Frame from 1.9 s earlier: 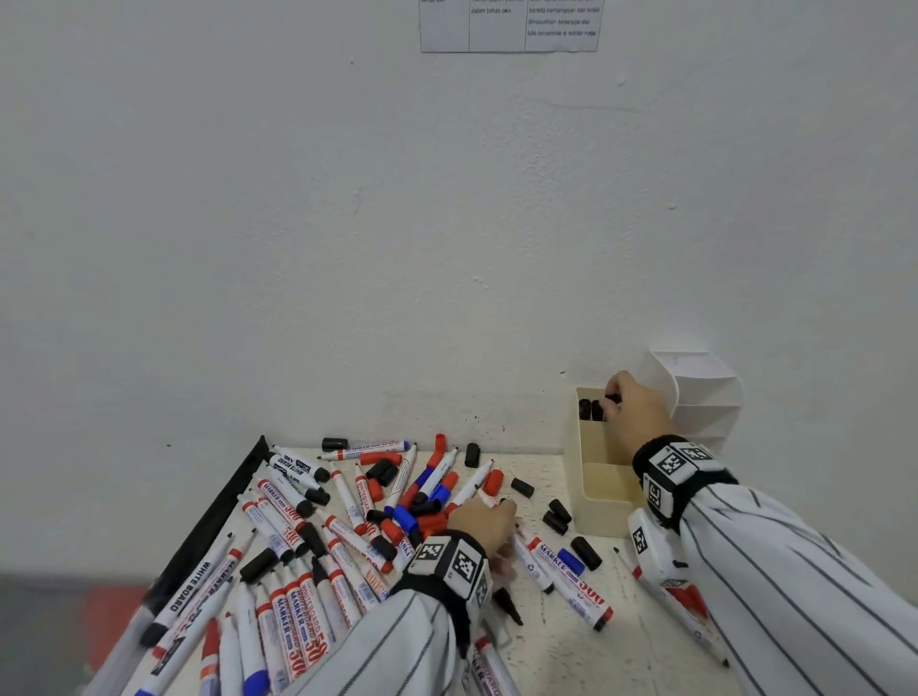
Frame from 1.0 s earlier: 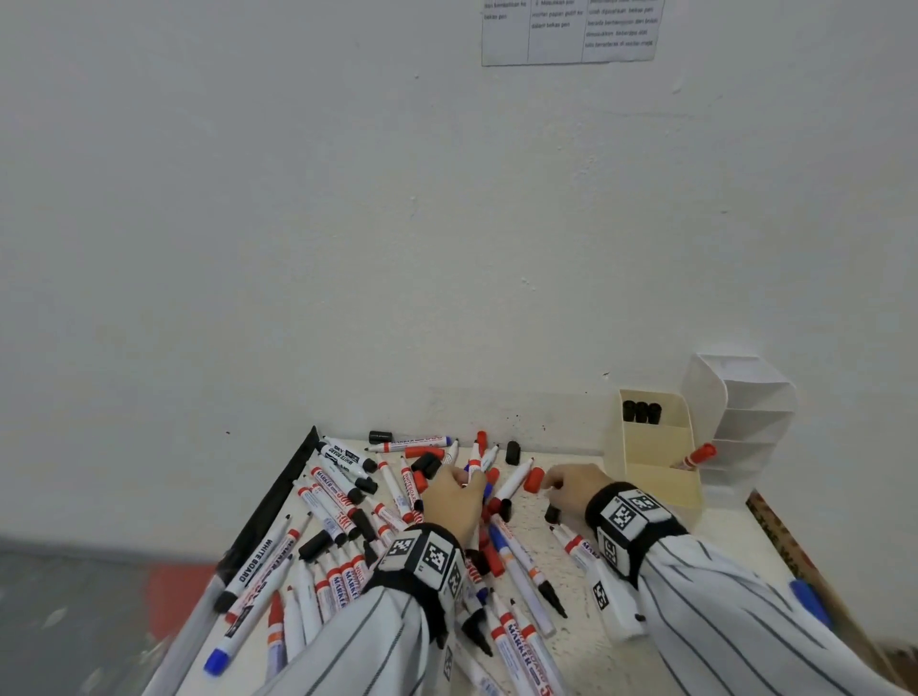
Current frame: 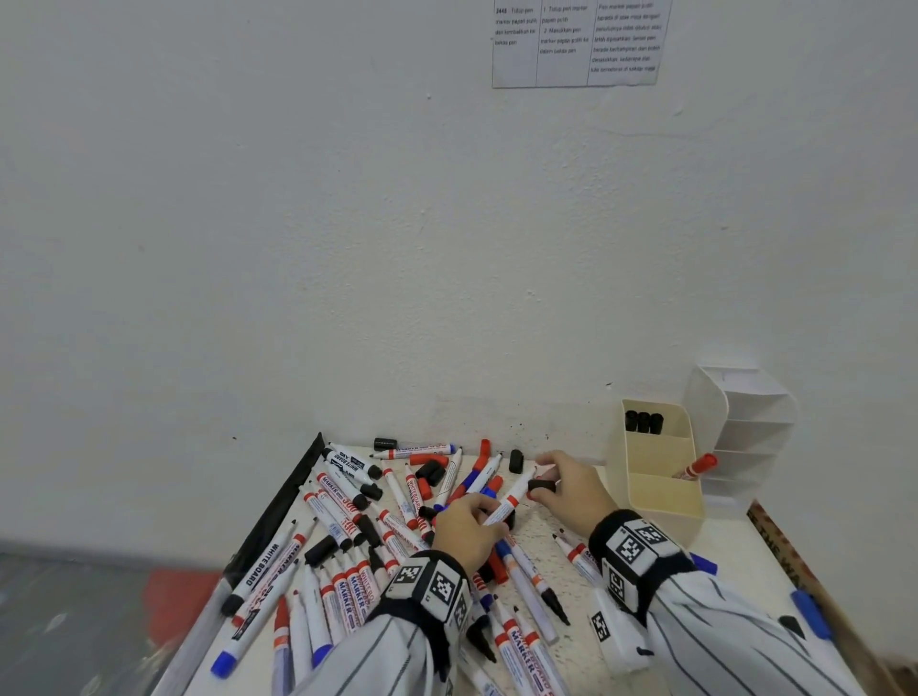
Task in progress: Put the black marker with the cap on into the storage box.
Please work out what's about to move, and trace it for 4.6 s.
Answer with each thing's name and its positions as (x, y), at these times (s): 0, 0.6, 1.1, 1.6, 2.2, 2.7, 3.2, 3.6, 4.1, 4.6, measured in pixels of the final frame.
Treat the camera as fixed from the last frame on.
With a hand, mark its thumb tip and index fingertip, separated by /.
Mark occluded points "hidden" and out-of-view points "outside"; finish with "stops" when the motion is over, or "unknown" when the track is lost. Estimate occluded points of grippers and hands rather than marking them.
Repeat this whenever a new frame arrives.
black marker with red label: (506, 505) (530, 511) (560, 512) (568, 520) (704, 384) (676, 414) (666, 421) stops
short black cap: (541, 487) (558, 494) (575, 494) (590, 488) (723, 365) (684, 402) (669, 417) stops
black marker with red label: (645, 561) (645, 561) (645, 561) (645, 561) (645, 561) (645, 561) (612, 521) (560, 518) (478, 529) (449, 543)
left hand: (507, 518)/(503, 502) (542, 508)/(535, 498) (561, 491)/(569, 525) (581, 493)/(595, 519) (590, 568)/(576, 551) (599, 563)/(586, 565) (569, 499)/(566, 506) (528, 481)/(516, 481) (478, 494)/(467, 483) (467, 507)/(458, 496)
right hand: (535, 485)/(530, 464) (553, 461)/(563, 505) (574, 461)/(579, 499) (578, 464)/(592, 492) (713, 360)/(709, 358) (673, 399)/(675, 398) (674, 427)/(668, 416) (652, 412)/(650, 404) (584, 511)/(579, 501) (570, 523)/(581, 510)

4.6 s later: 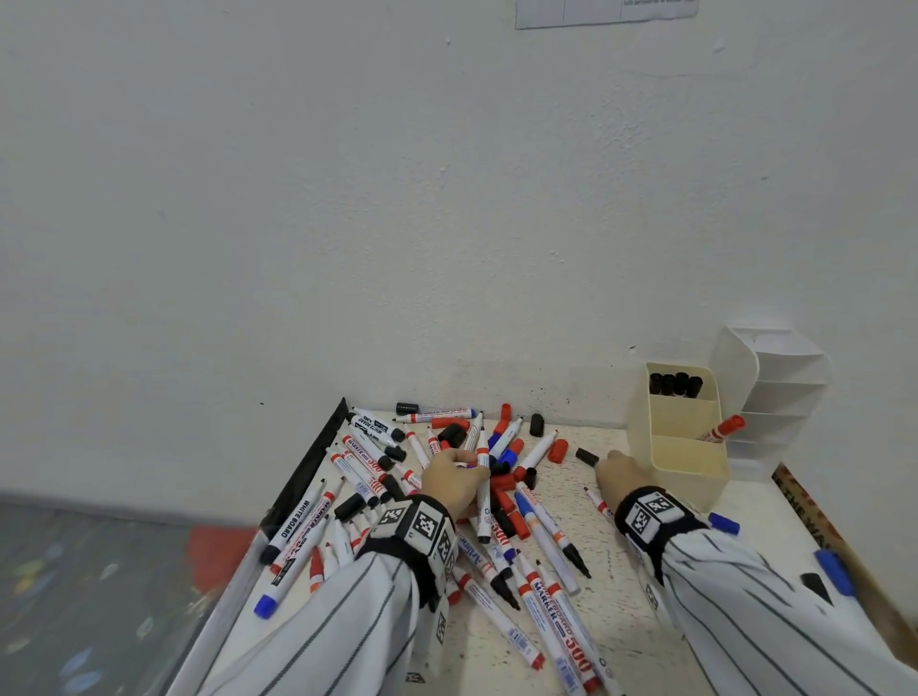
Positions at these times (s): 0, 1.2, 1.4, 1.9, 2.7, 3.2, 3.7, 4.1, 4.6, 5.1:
black marker with red label: (483, 488) (523, 475) (527, 471) (545, 464) (623, 393) (721, 363) (706, 369) (708, 379) (712, 391) (712, 391)
short black cap: hidden (554, 446) (545, 456) (563, 450) (654, 352) (730, 342) (709, 363) (712, 374) (715, 388) (715, 388)
blue-tipped white marker: (546, 542) (546, 542) (546, 542) (546, 542) (546, 542) (546, 542) (556, 527) (526, 476) (438, 453) (419, 473)
left hand: (490, 467)/(481, 456) (518, 483)/(521, 468) (516, 467)/(525, 462) (545, 456)/(551, 480) (537, 487)/(531, 487) (546, 513)/(526, 501) (553, 502)/(529, 513) (527, 458)/(517, 479) (454, 454)/(434, 449) (433, 469)/(420, 466)
right hand: (591, 484)/(602, 472) (558, 447)/(544, 432) (543, 444)/(543, 451) (560, 422)/(572, 460) (636, 349)/(634, 350) (723, 344)/(725, 336) (715, 373)/(711, 352) (695, 386)/(696, 367) (485, 479)/(464, 471) (488, 482)/(469, 475)

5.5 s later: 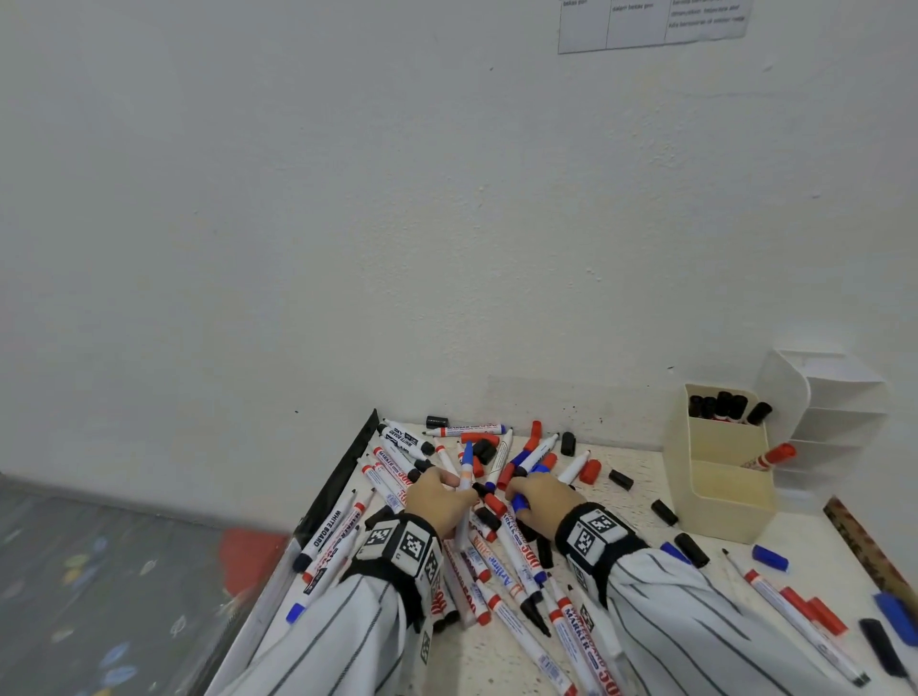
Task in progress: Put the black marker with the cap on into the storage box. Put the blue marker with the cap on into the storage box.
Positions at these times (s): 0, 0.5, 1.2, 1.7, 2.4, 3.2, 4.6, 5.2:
blue-tipped white marker: (465, 492) (464, 491) (535, 511) (564, 547) (653, 562) (653, 559) (661, 573) (621, 554)
long blue cap: (897, 617) (897, 617) (897, 617) (897, 617) (814, 578) (719, 533) (678, 546) (648, 534)
left hand: (475, 489)/(461, 484) (477, 488)/(461, 482) (545, 503)/(527, 492) (567, 529)/(563, 543) (657, 556)/(644, 555) (641, 559)/(646, 543) (667, 549)/(676, 585) (637, 562)/(632, 553)
right hand: (514, 502)/(502, 491) (528, 493)/(534, 475) (680, 554)/(667, 536) (678, 559)/(667, 537) (868, 610)/(882, 598) (732, 537)/(707, 522) (678, 505)/(689, 549) (633, 505)/(654, 548)

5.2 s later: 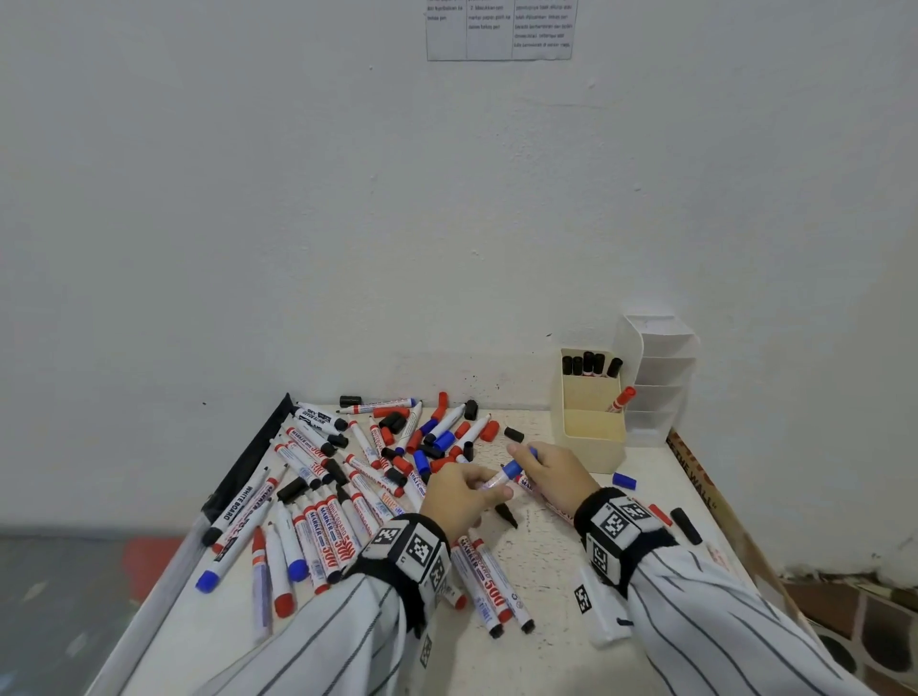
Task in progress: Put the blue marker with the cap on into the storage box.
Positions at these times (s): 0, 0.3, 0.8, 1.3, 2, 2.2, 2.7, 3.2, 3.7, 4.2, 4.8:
blue-tipped white marker: (495, 479) (533, 431) (617, 390) (603, 396) (599, 400) (606, 394) (622, 381) (611, 423) stops
long blue cap: (519, 464) (559, 399) (633, 373) (612, 386) (602, 394) (612, 386) (641, 362) (615, 418) stops
white marker with black cone tip: hidden hidden (426, 540) (426, 540) (426, 540) (419, 522) (420, 448) (401, 480) (361, 517) (337, 520) (357, 513)
left hand: (511, 486)/(509, 482) (467, 485)/(464, 477) (441, 523)/(430, 503) (433, 523)/(428, 511) (410, 527)/(421, 512) (420, 524)/(423, 509) (426, 444)/(422, 440) (405, 451)/(401, 463) (373, 487)/(369, 497) (356, 496)/(353, 506) (370, 504)/(368, 511)
right hand: (508, 442)/(524, 474) (550, 393)/(547, 395) (632, 371)/(623, 369) (611, 388)/(605, 383) (607, 390)/(602, 380) (619, 379)/(614, 377) (643, 355)/(637, 347) (611, 423)/(608, 414) (467, 480)/(450, 475) (426, 477)/(437, 475) (439, 458)/(435, 446)

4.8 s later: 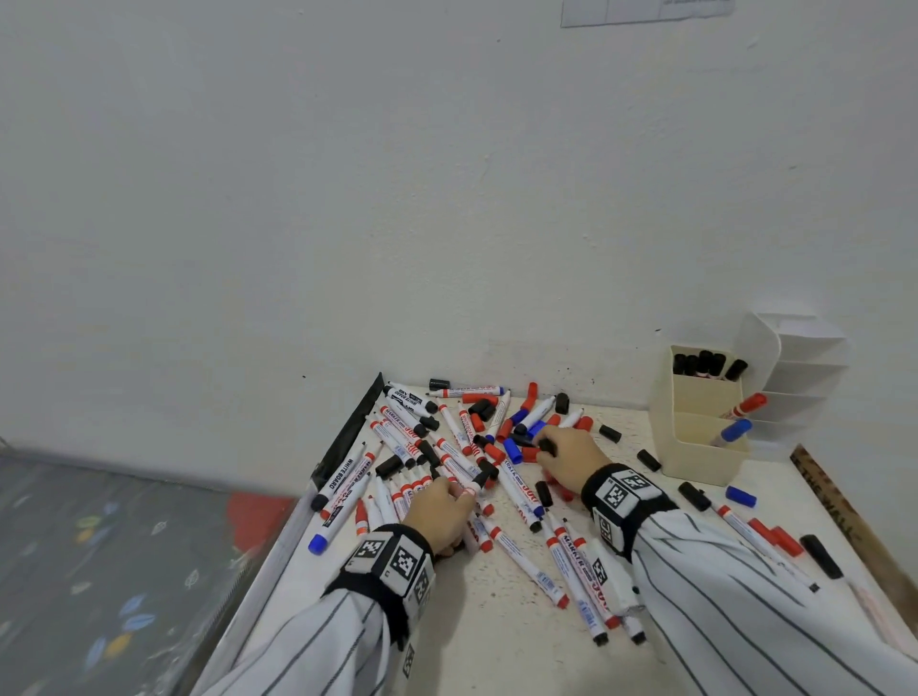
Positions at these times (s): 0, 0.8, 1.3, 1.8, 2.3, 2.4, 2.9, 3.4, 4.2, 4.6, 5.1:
white marker with black cone tip: (468, 499) (519, 520) (528, 523) (543, 520) (555, 512) (558, 510) (603, 528) (601, 530) (585, 519) (582, 511) (583, 503)
short black cap: (546, 446) (551, 481) (554, 499) (561, 489) (602, 496) (611, 489) stops
long black cap: (822, 555) (822, 555) (822, 555) (822, 555) (822, 555) (822, 555) (799, 535) (793, 519) (789, 502) (813, 512) hidden
white marker with long blue cap: hidden outside outside outside outside outside outside hidden hidden (750, 512) (748, 513)
left hand: (470, 490)/(466, 497) (522, 513)/(513, 509) (530, 508)/(529, 515) (541, 503)/(550, 490) (550, 497)/(550, 483) (554, 497)/(554, 484) (589, 516)/(584, 499) (587, 516)/(583, 498) (576, 507)/(574, 491) (571, 504)/(566, 492) (571, 496)/(563, 486)
right hand: (538, 451)/(532, 438) (560, 482)/(546, 470) (551, 464)/(568, 504) (567, 470)/(563, 481) (606, 517)/(592, 480) (636, 506)/(624, 494) (795, 583)/(787, 530) (785, 574)/(802, 535) (779, 537)/(787, 505) (762, 519)/(760, 509) (800, 511)/(807, 507)

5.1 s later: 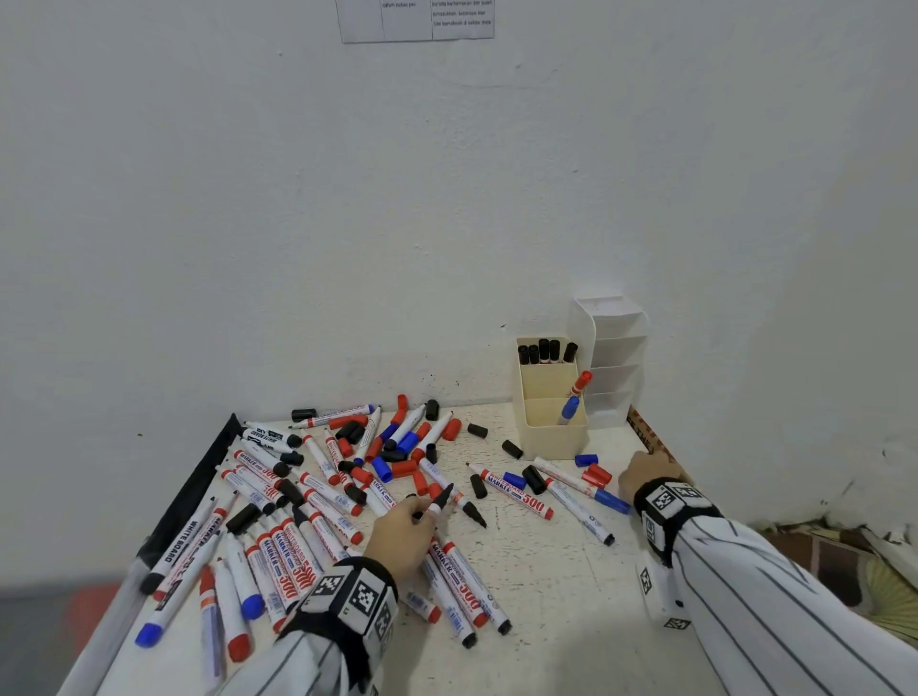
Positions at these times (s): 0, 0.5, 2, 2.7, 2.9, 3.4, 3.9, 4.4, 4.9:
white marker with black cone tip: (432, 511) (447, 511) (453, 515) (515, 409) (615, 312) (596, 332) stops
long black cap: hidden hidden (471, 496) (534, 366) (638, 291) (603, 327) stops
white marker with red label and black end: (478, 585) (478, 585) (478, 585) (478, 585) (478, 585) (478, 585) (492, 560) (383, 439) (374, 475)
left hand: (433, 504)/(429, 495) (460, 506)/(455, 499) (462, 508)/(462, 537) (456, 496)/(461, 481) (427, 528)/(444, 517) (443, 529)/(461, 526) (456, 533)/(461, 522) (392, 420)/(405, 435) (380, 475)/(389, 466)
right hand: (633, 467)/(639, 461) (639, 471)/(647, 465) (465, 461)/(491, 494) (531, 354)/(525, 351) (631, 291)/(630, 284) (605, 325)/(604, 317) (603, 336)/(605, 315) (574, 341)/(572, 319) (471, 492)/(467, 489)

